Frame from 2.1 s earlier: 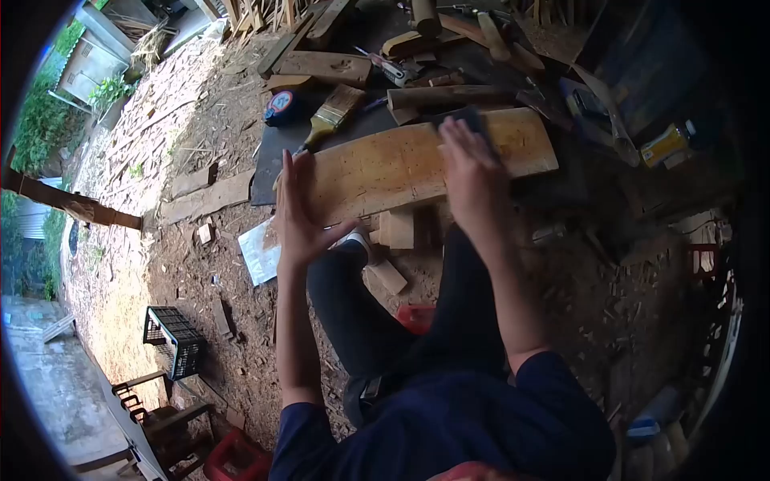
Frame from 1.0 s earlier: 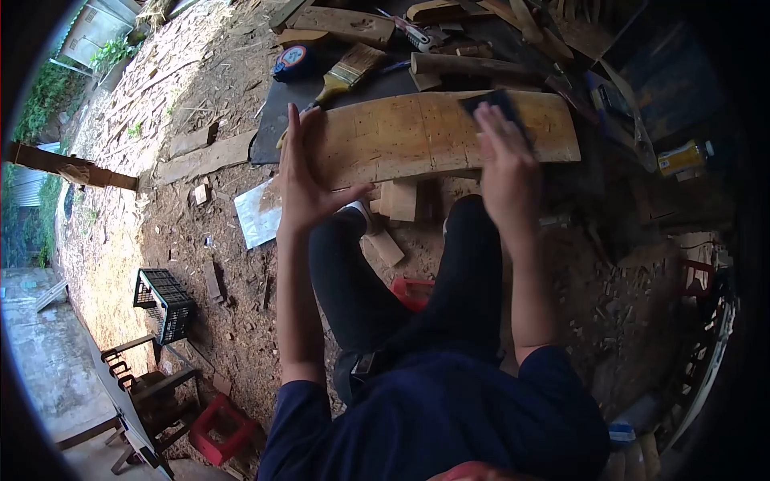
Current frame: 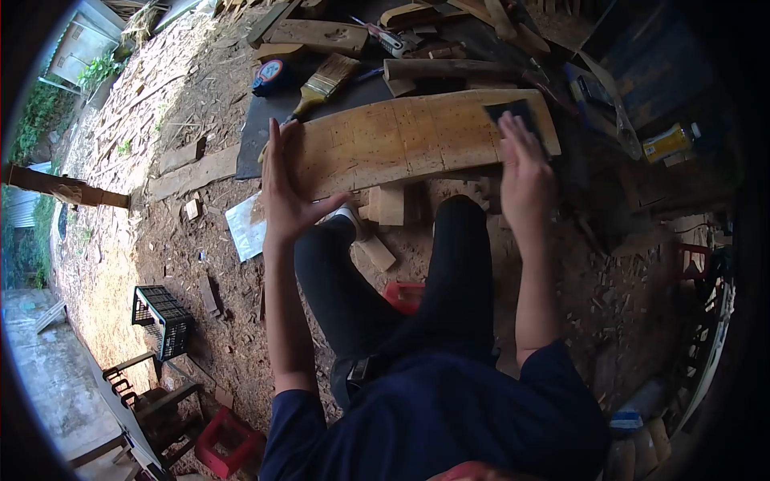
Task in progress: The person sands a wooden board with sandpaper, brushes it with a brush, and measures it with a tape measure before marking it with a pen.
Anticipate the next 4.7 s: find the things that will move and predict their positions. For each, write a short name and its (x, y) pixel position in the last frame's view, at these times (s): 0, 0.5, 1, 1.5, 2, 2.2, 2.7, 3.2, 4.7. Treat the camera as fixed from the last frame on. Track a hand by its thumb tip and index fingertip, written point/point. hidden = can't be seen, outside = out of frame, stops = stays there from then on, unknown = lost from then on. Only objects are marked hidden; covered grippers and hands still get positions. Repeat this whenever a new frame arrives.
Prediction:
dark sandpaper sheet: (513, 123) (538, 134) (540, 133) (530, 128) (529, 124) (343, 168) (373, 137) (328, 128) (507, 126)
left hand: (353, 194)/(271, 117) (350, 190)/(273, 115) (348, 192)/(284, 115) (348, 191)/(265, 116) (345, 190)/(256, 118) (344, 187)/(259, 117) (348, 191)/(260, 116) (346, 191)/(250, 118) (353, 193)/(266, 114)
right hand: (504, 140)/(503, 119) (527, 143)/(524, 126) (527, 143)/(527, 128) (512, 135)/(511, 123) (521, 130)/(517, 119) (332, 195)/(328, 173) (356, 160)/(359, 141) (319, 151)/(323, 138) (498, 145)/(499, 129)

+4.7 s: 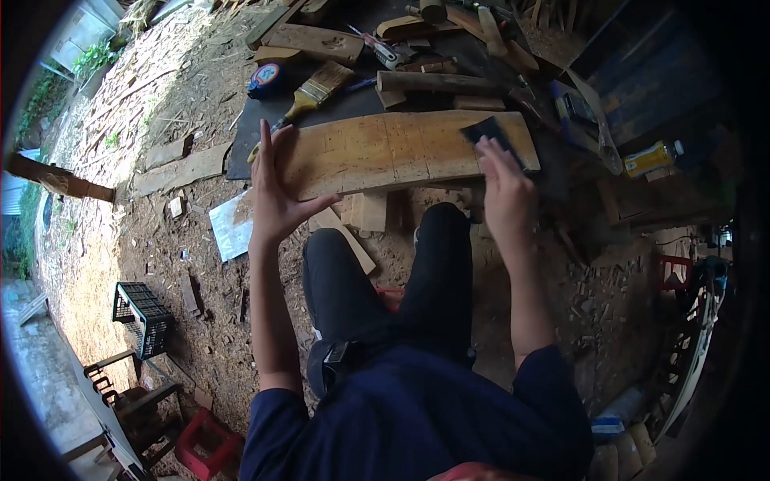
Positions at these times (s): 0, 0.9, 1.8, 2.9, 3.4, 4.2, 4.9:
dark sandpaper sheet: (491, 141) (395, 144) (351, 123) (518, 121) (375, 156) (353, 161) (490, 126)
right hand: (481, 158)/(482, 143) (381, 165)/(387, 147) (336, 161)/(337, 141) (508, 129)/(504, 123) (366, 183)/(364, 164) (355, 180)/(357, 164) (482, 142)/(483, 133)

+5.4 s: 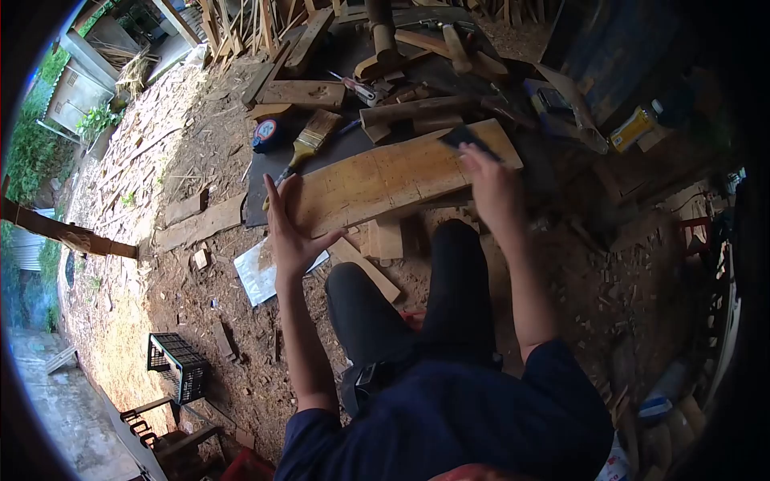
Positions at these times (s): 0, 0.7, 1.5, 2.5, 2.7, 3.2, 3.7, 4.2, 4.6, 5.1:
dark sandpaper sheet: (469, 143) (421, 155) (356, 197) (500, 133) (501, 134) (449, 183) (359, 165) (356, 97) (364, 108) (362, 103)
left hand: (345, 229)/(263, 174) (343, 225)/(263, 173) (344, 227)/(257, 177) (347, 230)/(272, 173) (348, 230)/(278, 173) (378, 243)/(358, 188) (353, 183)/(355, 177) (349, 111)/(346, 106) (370, 119)/(355, 102) (360, 179)/(344, 153)
right hand: (462, 159)/(463, 153) (418, 171)/(418, 162) (358, 217)/(354, 205) (493, 146)/(494, 138) (493, 147)/(494, 138) (451, 209)/(448, 192) (537, 161)/(536, 146) (536, 160)/(534, 153) stops

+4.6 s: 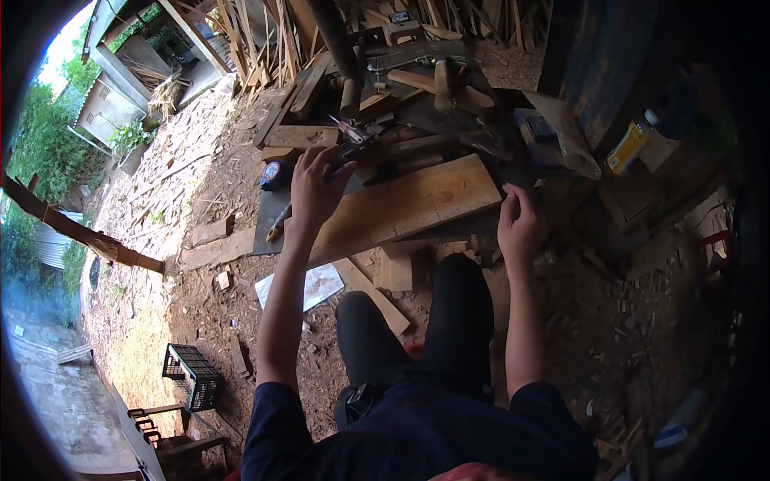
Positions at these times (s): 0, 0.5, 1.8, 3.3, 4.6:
yellow-handled paintbrush: (285, 213) (285, 213) (285, 213) (285, 213) (299, 202)
left hand: (349, 164)/(337, 149) (343, 218)/(329, 195) (381, 163)/(377, 146) (387, 166)/(376, 151) (288, 208)/(273, 226)

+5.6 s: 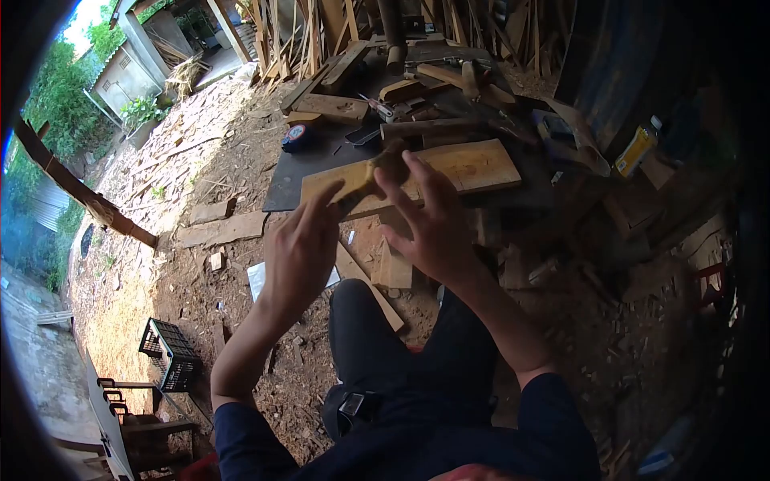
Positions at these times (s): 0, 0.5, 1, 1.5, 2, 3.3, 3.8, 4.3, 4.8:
yellow-handled paintbrush: (371, 180) (433, 136) (423, 142) (431, 137) (372, 177) (391, 192) (388, 165) (384, 175) (372, 195)
left hand: (333, 211)/(338, 181) (316, 246)/(298, 211) (328, 222)/(292, 189) (331, 222)/(291, 193) (332, 223)/(293, 196) (428, 435)/(437, 223) (420, 464)/(451, 298) (412, 466)/(460, 289) (380, 463)/(396, 262)
right hand: (390, 219)/(383, 172) (440, 154)/(442, 147) (439, 161)/(438, 155) (440, 151)/(441, 146) (390, 174)/(383, 167) (400, 192)/(405, 183) (406, 179)/(405, 167) (403, 184)/(407, 169) (391, 190)/(396, 180)

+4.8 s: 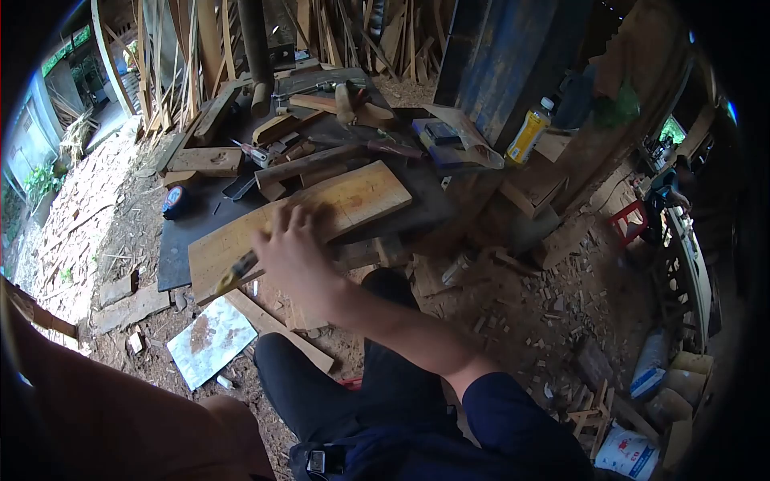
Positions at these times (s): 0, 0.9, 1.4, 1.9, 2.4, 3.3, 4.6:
yellow-handled paintbrush: (260, 253) (328, 184) (321, 149) (330, 160) (254, 203) (234, 264) (310, 243)
right hand: (278, 243)/(280, 232) (333, 192)/(332, 184) (313, 172)/(319, 167) (316, 158)/(325, 161) (246, 219)/(256, 216) (246, 255)/(240, 240) (320, 240)/(311, 231)

